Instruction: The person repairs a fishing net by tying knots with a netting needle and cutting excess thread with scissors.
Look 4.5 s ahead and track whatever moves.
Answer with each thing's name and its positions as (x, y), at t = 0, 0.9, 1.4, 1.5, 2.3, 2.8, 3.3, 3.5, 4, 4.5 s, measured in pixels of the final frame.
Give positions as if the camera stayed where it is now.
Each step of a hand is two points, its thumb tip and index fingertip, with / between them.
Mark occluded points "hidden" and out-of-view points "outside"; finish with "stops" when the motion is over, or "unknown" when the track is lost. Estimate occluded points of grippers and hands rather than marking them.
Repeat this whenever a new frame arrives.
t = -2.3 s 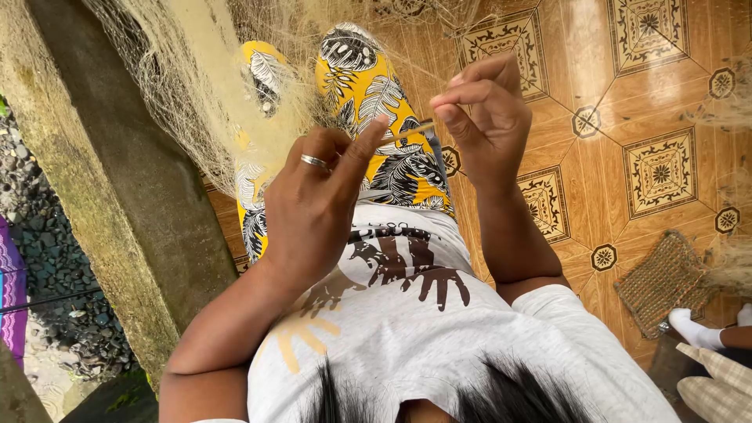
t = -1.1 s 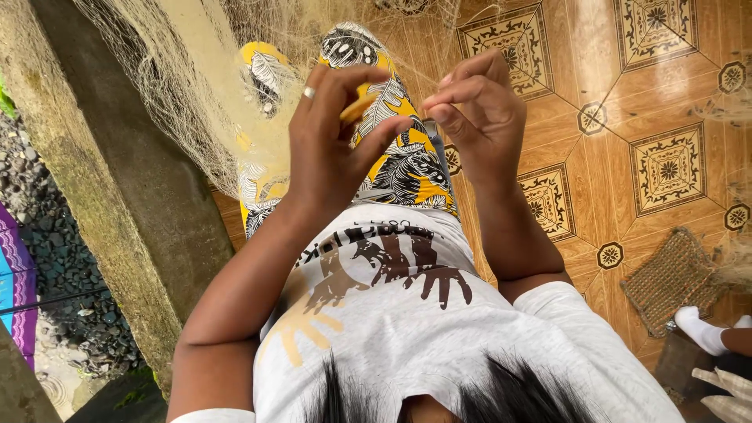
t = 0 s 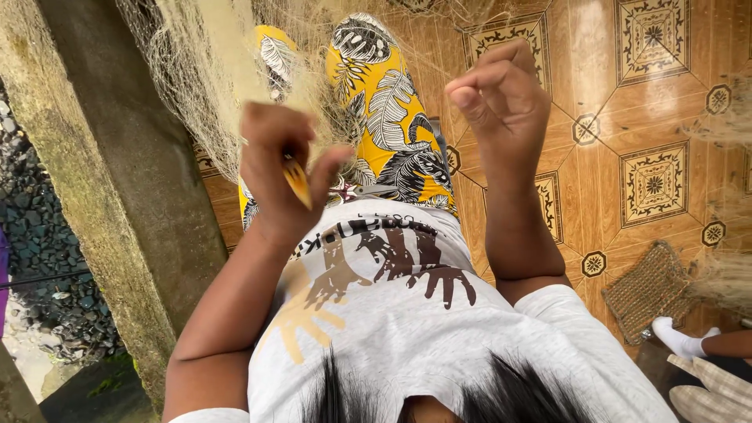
yellow netting needle: (296, 181) (406, 101) (352, 73) (342, 72) (335, 69) (325, 142) (386, 135) (396, 118) (400, 111) (401, 112)
pale nylon fishing net: (241, 76) (240, 82) (231, 71) (230, 69) (228, 63) (221, 55) (222, 48) (223, 46) (223, 41) (218, 43)
left hand: (348, 153)/(309, 139) (434, 114)/(419, 99) (379, 84)/(375, 88) (373, 84)/(369, 85) (369, 84)/(364, 89) (354, 112)/(324, 72) (375, 144)/(383, 126) (380, 129)/(381, 118) (384, 120)/(385, 109) (384, 118)/(395, 107)
right hand: (457, 90)/(458, 92) (449, 99)/(449, 98) (431, 91)/(433, 90) (429, 92)/(432, 90) (430, 98)/(425, 94) (432, 100)/(430, 95) (440, 101)/(439, 95) (438, 102)/(438, 98) (436, 106)/(436, 100) (435, 106)/(430, 102)

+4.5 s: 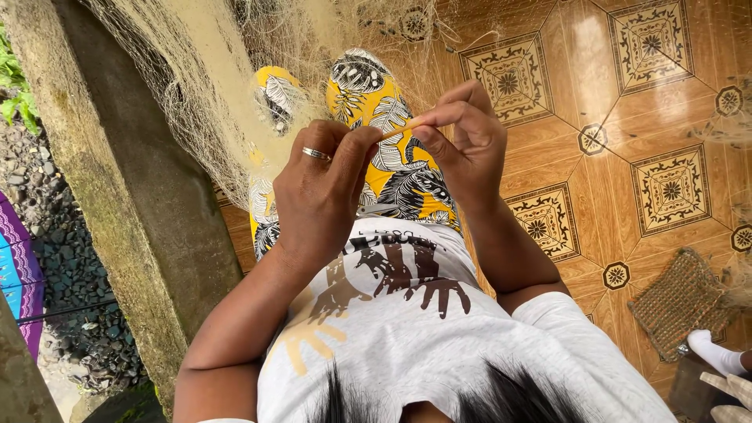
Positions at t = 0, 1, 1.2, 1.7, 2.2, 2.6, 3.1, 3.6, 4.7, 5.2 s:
yellow netting needle: (385, 135) (419, 133) (419, 130) (489, 230) (503, 300) (411, 228) (369, 178) (380, 158) (396, 151) (396, 175)
pale nylon fishing net: (223, 87) (228, 85) (228, 86) (241, 103) (245, 114) (243, 116) (237, 120) (239, 114) (235, 106) (236, 106)
left hand: (371, 141)/(379, 131) (413, 138)/(440, 120) (407, 130)/(435, 117) (527, 279)/(525, 276) (505, 310)/(518, 317) (410, 232)/(410, 218) (381, 168)/(354, 161) (385, 160)/(361, 160) (390, 163)/(374, 160) (396, 186)/(411, 176)
right hand: (419, 127)/(415, 124) (410, 123)/(403, 128) (404, 124)/(406, 129) (412, 118)/(413, 120) (428, 104)/(430, 106) (427, 110)/(430, 112) (426, 114)/(426, 117) (424, 116)/(423, 120) (408, 124)/(406, 126) (410, 119)/(409, 121)

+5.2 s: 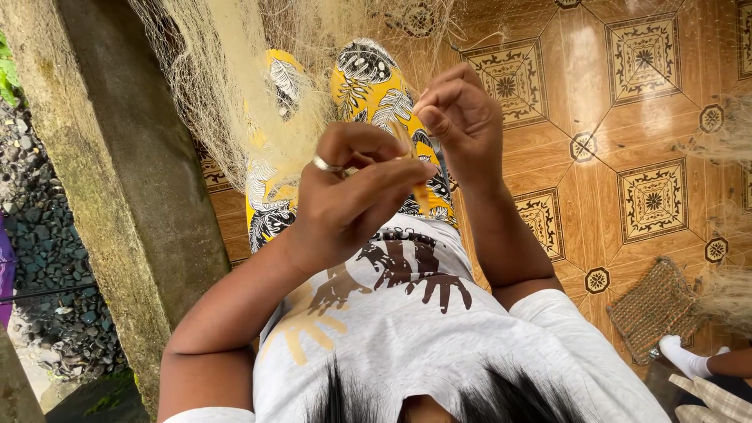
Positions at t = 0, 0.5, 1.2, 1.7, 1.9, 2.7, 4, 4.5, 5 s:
yellow netting needle: (414, 165) (269, 172) (375, 229) (341, 165) (349, 157) (364, 165) (361, 160) (359, 169) (363, 180)
pale nylon fishing net: (247, 85) (246, 86) (251, 96) (253, 97) (253, 100) (255, 104) stops
left hand: (413, 176)/(429, 166) (293, 195)/(301, 181) (401, 199)/(413, 186) (371, 150)/(385, 133) (386, 147)/(388, 128) (387, 154)/(388, 151) (385, 144)/(389, 142) (386, 151)/(383, 149) (387, 157)/(389, 154)
right hand: (424, 110)/(421, 112) (416, 103)/(415, 101) (416, 120)/(413, 118) (414, 130)/(411, 128) (405, 137)/(402, 133) (404, 145)/(398, 139) (410, 158)/(403, 148) stops

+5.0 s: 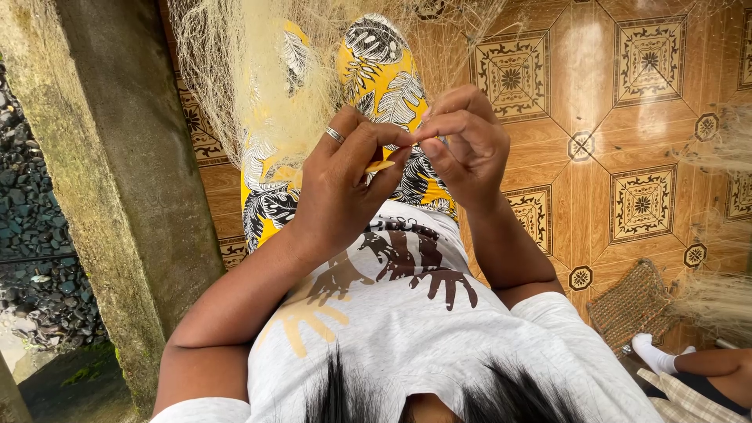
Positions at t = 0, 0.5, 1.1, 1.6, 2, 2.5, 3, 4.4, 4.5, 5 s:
yellow netting needle: (376, 167) (363, 178) (377, 183) (391, 167) (382, 189) (367, 183) (376, 178) (390, 186) stops
left hand: (403, 144)/(408, 141) (398, 153)/(402, 150) (418, 153)/(414, 154) (433, 139)/(439, 135) (430, 164)/(429, 162) (380, 147)/(382, 140) (392, 146)/(396, 136) (397, 153)/(403, 145) stops
right hand: (426, 145)/(418, 138) (433, 137)/(417, 137) (422, 137)/(417, 136) (423, 138)/(420, 139) (423, 137)/(416, 134) (422, 138)/(411, 136) (411, 155)/(412, 139) (416, 153)/(420, 146) stops

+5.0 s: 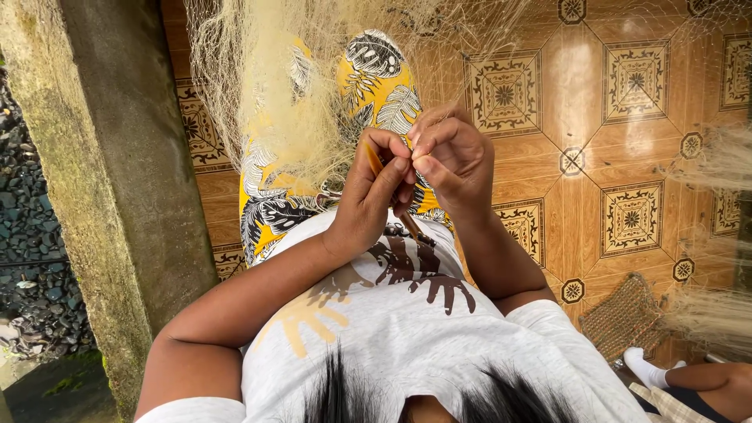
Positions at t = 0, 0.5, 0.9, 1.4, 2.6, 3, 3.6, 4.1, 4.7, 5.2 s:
yellow netting needle: (391, 190) (389, 193) (375, 188) (376, 190) (373, 197) (369, 192) (349, 159) (376, 141) (391, 101) (377, 132)
left hand: (400, 158)/(405, 153) (402, 168)/(407, 163) (388, 160)/(393, 153) (387, 159)/(392, 152) (383, 160)/(390, 154) (380, 149)/(393, 142) (350, 111)/(379, 110) (415, 138)/(423, 128) (442, 105)/(429, 115) (410, 103)/(407, 109)
right hand: (418, 163)/(421, 157) (419, 162)/(420, 156) (417, 161)/(412, 155) (413, 167)/(409, 161) (430, 154)/(426, 153) (439, 151)/(424, 150) (467, 145)/(455, 148) (492, 132)/(485, 130) (477, 124)/(464, 127) (460, 121)/(443, 102)

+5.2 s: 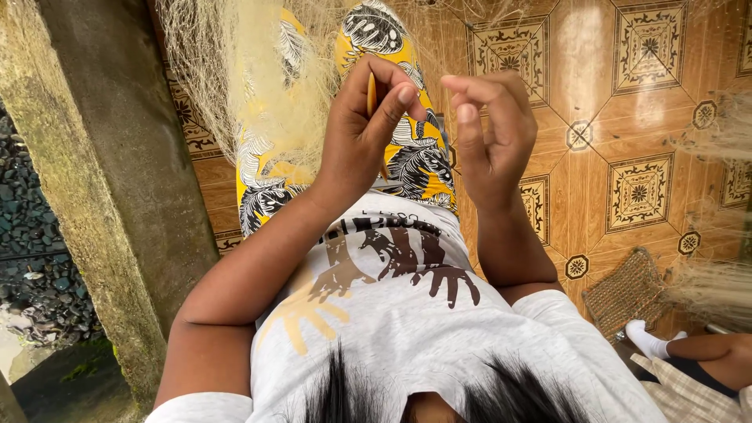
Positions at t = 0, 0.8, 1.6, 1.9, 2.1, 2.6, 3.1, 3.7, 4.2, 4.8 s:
yellow netting needle: (375, 120) (385, 158) (399, 176) (385, 214) (375, 195) (400, 194) (397, 187) (334, 107) (319, 97) (311, 93)
pale nylon fishing net: (263, 71) (264, 77) (263, 76) (264, 71) (263, 72) (261, 76) (262, 75) (252, 57) (252, 34) (251, 3)
left hand: (411, 87)/(407, 93) (420, 147)/(413, 137) (420, 155)/(397, 151) (418, 198)/(409, 151) (407, 189)/(403, 153) (418, 184)/(402, 183) (420, 177)/(413, 157) (435, 122)/(455, 111) (437, 111)/(429, 110) (431, 111)/(418, 98)
right hand: (466, 105)/(447, 83) (464, 100)/(460, 92) (465, 99)/(459, 94) (463, 83)/(461, 77) (454, 85)/(451, 80) (449, 91)/(480, 76) (444, 114)/(442, 115) (443, 135)/(439, 125) (449, 135)/(448, 129) (460, 116)/(472, 115)

